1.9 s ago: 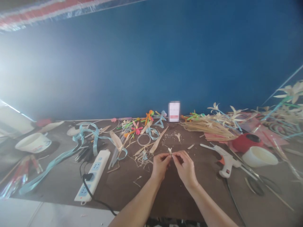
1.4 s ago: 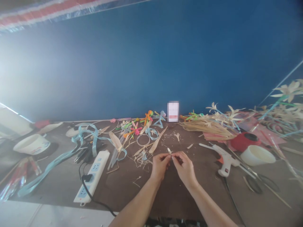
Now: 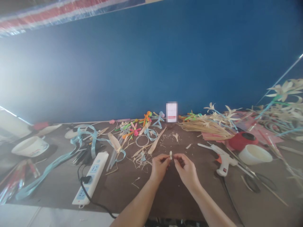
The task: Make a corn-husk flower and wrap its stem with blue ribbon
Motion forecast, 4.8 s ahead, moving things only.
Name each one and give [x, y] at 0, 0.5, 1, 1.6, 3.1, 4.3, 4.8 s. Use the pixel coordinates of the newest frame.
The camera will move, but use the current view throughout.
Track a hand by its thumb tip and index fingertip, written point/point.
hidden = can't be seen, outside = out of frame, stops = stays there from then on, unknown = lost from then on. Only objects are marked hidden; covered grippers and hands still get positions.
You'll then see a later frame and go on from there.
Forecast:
small corn-husk flower: [171, 154] [170, 155] [171, 156] [172, 157] [166, 153] [167, 150] [159, 151]
left hand: [171, 158]/[172, 158] [171, 158]/[171, 159] [172, 159]/[173, 159] [173, 160]/[172, 160] [166, 155]/[168, 157] [167, 154]/[167, 155] [160, 153]/[161, 154]
right hand: [177, 160]/[174, 158] [175, 161]/[174, 158] [174, 161]/[173, 162] [175, 162]/[173, 162] [176, 166]/[174, 166] [257, 182]/[263, 177] unknown

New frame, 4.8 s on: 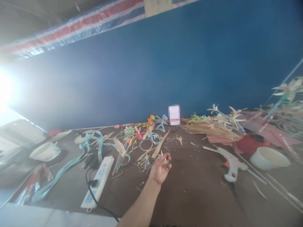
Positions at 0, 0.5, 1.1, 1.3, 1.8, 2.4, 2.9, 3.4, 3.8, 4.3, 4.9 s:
small corn-husk flower: [162, 154] [171, 162] [176, 170] [176, 169] [176, 170] [177, 170] [177, 170] [178, 171] stops
black-handled scissors: hidden hidden [198, 202] [199, 201] [201, 198] [201, 197] [202, 197] [204, 197] [205, 202] [205, 197] [204, 195]
left hand: [164, 157]/[165, 157] [169, 165]/[170, 166] [176, 173]/[175, 172] [176, 172]/[176, 172] [177, 172]/[176, 172] [177, 172]/[176, 172] [176, 173]/[176, 172] [178, 174]/[177, 173] [178, 173]/[177, 173] [178, 174]/[177, 173] [179, 176]/[178, 175]

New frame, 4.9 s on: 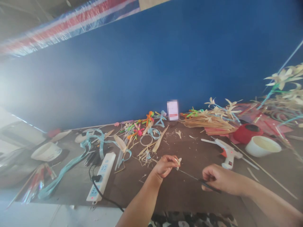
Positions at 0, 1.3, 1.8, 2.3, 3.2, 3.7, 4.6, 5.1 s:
small corn-husk flower: [179, 162] [174, 152] [174, 152] [174, 152] [177, 153] [176, 154] [175, 153] [173, 150]
black-handled scissors: [201, 181] hidden hidden hidden [279, 177] stops
narrow corn-husk petal: [253, 175] [253, 175] [253, 175] [253, 175] [253, 175] [253, 175] [203, 147] [184, 136]
left hand: [178, 166]/[178, 165] [174, 156]/[175, 159] [174, 155]/[175, 157] [174, 155]/[175, 157] [179, 158]/[181, 157] [179, 158]/[180, 159] [178, 156]/[179, 160] [175, 154]/[175, 152]

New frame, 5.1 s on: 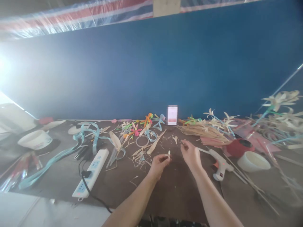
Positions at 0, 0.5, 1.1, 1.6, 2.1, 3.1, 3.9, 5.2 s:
small corn-husk flower: [169, 154] [169, 157] [171, 159] [174, 163] [176, 167] [169, 157] [165, 153] [168, 155]
narrow corn-husk petal: [182, 143] [184, 143] [184, 143] [184, 143] [184, 143] [184, 143] [184, 143] [169, 154]
left hand: [170, 159]/[171, 157] [169, 159]/[169, 158] [169, 161]/[171, 160] [172, 164]/[174, 163] [174, 166]/[177, 167] [168, 160]/[169, 160] [164, 157]/[165, 156] [167, 159]/[168, 157]
right hand: [183, 147]/[182, 143] [172, 160]/[171, 159] [173, 161]/[172, 161] [175, 159]/[175, 164] [175, 161]/[178, 165] [177, 159]/[177, 163] [183, 154]/[183, 155] [171, 157]/[171, 157]

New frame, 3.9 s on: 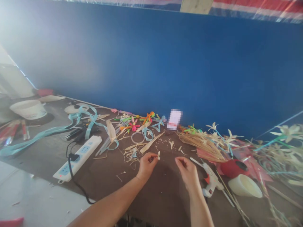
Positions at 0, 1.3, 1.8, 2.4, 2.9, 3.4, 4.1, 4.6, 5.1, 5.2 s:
white hot glue gun: [212, 179] [212, 179] [212, 179] [212, 179] [212, 179] [212, 179] [211, 177] [216, 178] [182, 174] [180, 173]
narrow corn-husk petal: [180, 149] [163, 156] [162, 157] [163, 157] [163, 158] [163, 156] hidden hidden hidden hidden
left hand: [156, 158]/[157, 157] [159, 161]/[160, 160] [160, 161]/[161, 160] [160, 161]/[161, 161] [161, 162]/[162, 161] [161, 161]/[161, 161] [161, 159]/[161, 158] [160, 159]/[160, 162] stops
right hand: [177, 160]/[176, 161] [164, 160]/[164, 161] [163, 161]/[163, 162] [163, 161]/[163, 162] [163, 161]/[163, 162] [164, 161]/[163, 160] [208, 182]/[212, 191] [214, 185]/[211, 186] [180, 184]/[181, 176] [179, 184]/[179, 177]

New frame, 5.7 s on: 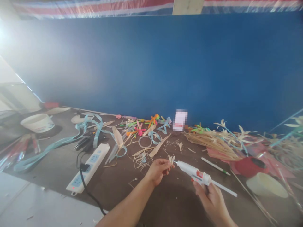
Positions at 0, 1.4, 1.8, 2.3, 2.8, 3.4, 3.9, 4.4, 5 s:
white hot glue gun: [195, 173] [196, 174] [197, 174] [196, 175] [197, 177] [224, 173] [222, 170] [225, 176] [225, 176]
right hand: [196, 184]/[194, 177] [198, 185]/[195, 178] [197, 185]/[195, 178] [198, 186]/[196, 181] [198, 187]/[197, 185] [224, 181]/[219, 181] [223, 178]/[225, 177] [224, 188]/[225, 179] [179, 167]/[176, 165]

